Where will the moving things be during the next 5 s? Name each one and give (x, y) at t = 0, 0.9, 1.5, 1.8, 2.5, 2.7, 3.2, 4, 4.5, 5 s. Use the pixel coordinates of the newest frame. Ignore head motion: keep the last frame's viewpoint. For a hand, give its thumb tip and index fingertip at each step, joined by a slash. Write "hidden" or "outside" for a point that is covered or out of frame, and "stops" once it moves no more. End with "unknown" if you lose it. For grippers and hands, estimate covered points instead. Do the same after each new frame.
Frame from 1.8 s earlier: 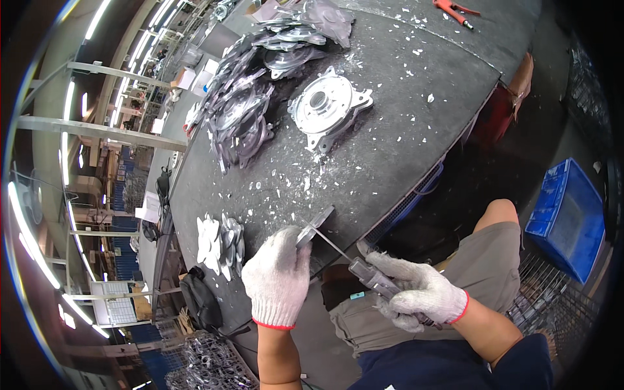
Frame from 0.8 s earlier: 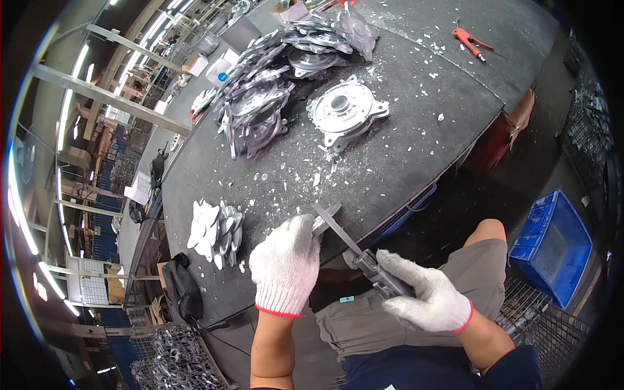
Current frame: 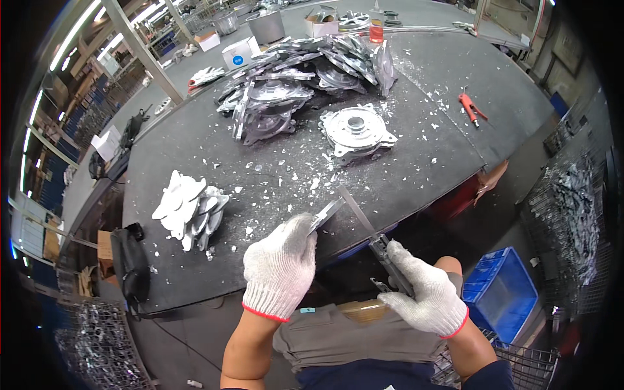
pneumatic file tool: (384, 253) (371, 251) (371, 266) (366, 265) (353, 270) (357, 269) (361, 286) (368, 277) (358, 274) (361, 276)
cast metal cover plate: (323, 216) (328, 215) (328, 217) (320, 222) (327, 228) (328, 227) (329, 229) (303, 222) (307, 231) (311, 231)
left hand: (311, 234)/(308, 220) (312, 237)/(312, 223) (313, 237)/(310, 224) (313, 244)/(302, 219) (313, 244)/(308, 220) (314, 243)/(308, 219) (316, 245)/(310, 222) (298, 232)/(283, 224) (297, 244)/(285, 237) (301, 246)/(290, 240)
right hand: (383, 297)/(391, 248) (384, 290)/(373, 263) (382, 295)/(375, 254) (376, 307)/(370, 255) (376, 307)/(360, 286) (381, 303)/(364, 287) (377, 319)/(368, 278) (390, 312)/(364, 258) (384, 302)/(352, 261) (379, 303)/(359, 264)

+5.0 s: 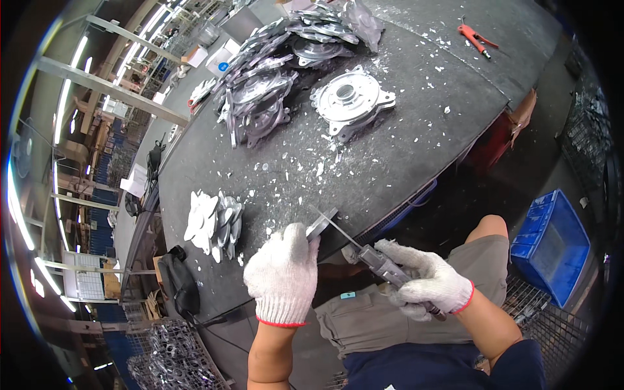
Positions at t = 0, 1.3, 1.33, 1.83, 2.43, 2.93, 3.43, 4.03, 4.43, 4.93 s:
pneumatic file tool: (378, 263) (372, 266) (372, 266) (378, 265) (370, 258) (383, 245) (381, 244) (379, 266) (376, 252) (376, 256)
cast metal cover plate: (319, 224) (320, 226) (320, 225) (321, 225) (304, 228) (311, 224) (315, 223) (312, 225) (312, 224) (305, 213)
left hand: (312, 241)/(298, 238) (313, 244)/(302, 237) (313, 244)/(303, 236) (315, 243)/(303, 237) (296, 244)/(283, 225) (303, 250)/(296, 236) (308, 251)/(301, 238) (304, 252)/(297, 240) (310, 248)/(295, 231) (301, 234)/(288, 219)
right hand: (396, 295)/(379, 249) (388, 307)/(381, 256) (388, 308)/(381, 256) (391, 302)/(382, 255) (384, 307)/(378, 254) (407, 288)/(388, 249) (416, 281)/(388, 262) (396, 305)/(386, 250) (384, 301)/(381, 238) (387, 305)/(386, 243)

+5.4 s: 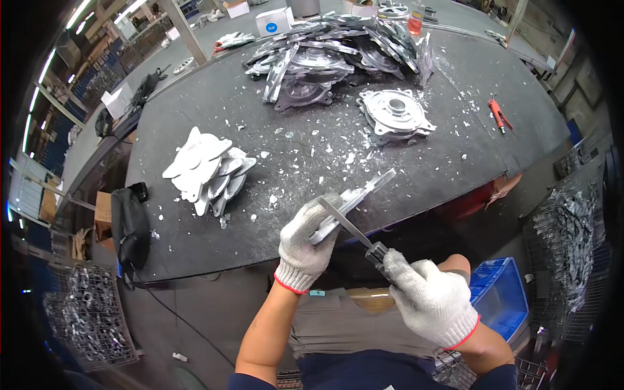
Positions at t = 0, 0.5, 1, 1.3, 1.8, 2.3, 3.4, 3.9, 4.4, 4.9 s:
pneumatic file tool: (377, 254) (381, 268) (386, 254) (383, 271) (356, 289) (391, 260) (365, 251) (375, 256) (396, 247) (396, 228)
cast metal cover plate: (351, 203) (358, 203) (355, 200) (358, 203) (346, 198) (337, 195) (336, 204) (340, 203) (340, 201) (338, 195)
left hand: (337, 223)/(333, 203) (340, 221)/(339, 202) (338, 221)/(338, 198) (341, 222)/(339, 201) (336, 217)/(330, 196) (332, 205)/(322, 192) (324, 222)/(318, 206) (330, 221)/(325, 204) (334, 215)/(325, 197) (319, 215)/(313, 204)
right hand: (401, 289)/(385, 261) (388, 300)/(386, 264) (410, 291)/(393, 269) (397, 311)/(391, 260) (383, 329)/(368, 273) (416, 297)/(382, 245) (389, 297)/(378, 257) (393, 294)/(378, 251) (395, 285)/(408, 230) (404, 282)/(401, 236)

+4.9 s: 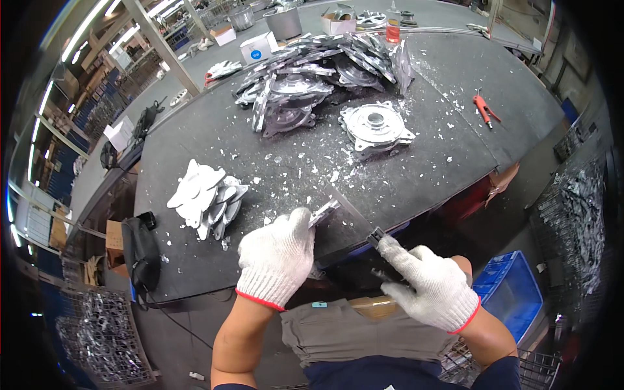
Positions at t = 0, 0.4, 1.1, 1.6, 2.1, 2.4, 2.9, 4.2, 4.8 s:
pneumatic file tool: (376, 239) (368, 237) (377, 230) (376, 239) (378, 248) (367, 237) (343, 285) (347, 264) (344, 282)
cast metal cover plate: (322, 213) (327, 211) (320, 205) (325, 208) (320, 211) (299, 228) (321, 213) (305, 245) (327, 214)
left hand: (306, 232)/(299, 222) (311, 234)/(304, 229) (310, 221)/(298, 223) (308, 227)/(300, 228) (307, 235)/(299, 219) (301, 249)/(287, 223) (311, 237)/(303, 217) (310, 241)/(304, 220) (319, 238)/(310, 216)
right hand: (389, 289)/(381, 245) (385, 283)/(365, 249) (388, 273)/(374, 239) (395, 277)/(374, 248) (380, 292)/(380, 238) (372, 291)/(369, 241) (360, 321)/(352, 270) (364, 297)/(355, 262) (362, 317)/(350, 276)

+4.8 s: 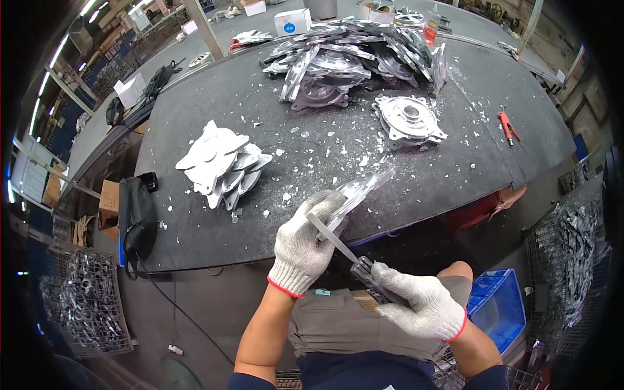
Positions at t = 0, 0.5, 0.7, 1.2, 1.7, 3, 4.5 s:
pneumatic file tool: (366, 272) (406, 274) (410, 267) (404, 268) (400, 254) (371, 257) (401, 245)
cast metal cover plate: (355, 198) (346, 186) (371, 192) (377, 196) (377, 197) (373, 196) (377, 192)
left hand: (343, 222)/(336, 197) (337, 201)/(328, 183) (361, 202)/(353, 182) (355, 209)/(346, 196) (355, 211)/(348, 198) (345, 212)/(343, 195) (352, 209)/(346, 198)
right hand: (378, 310)/(375, 266) (398, 330)/(411, 271) (406, 322)/(419, 264) (415, 310)/(413, 264) (411, 296)/(409, 251) (397, 307)/(387, 262) (406, 288)/(398, 263)

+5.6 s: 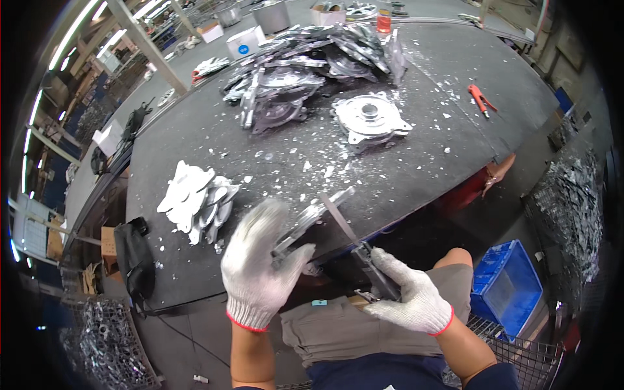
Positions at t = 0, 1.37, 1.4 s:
pneumatic file tool: (368, 259) (344, 172) (344, 172)
cast metal cover plate: (310, 219) (162, 194) (162, 194)
left hand: (306, 246)/(279, 205) (160, 224)/(151, 219) (158, 230)/(152, 225)
right hand: (366, 310)/(371, 258) (389, 170)/(383, 136) (397, 166)/(391, 131)

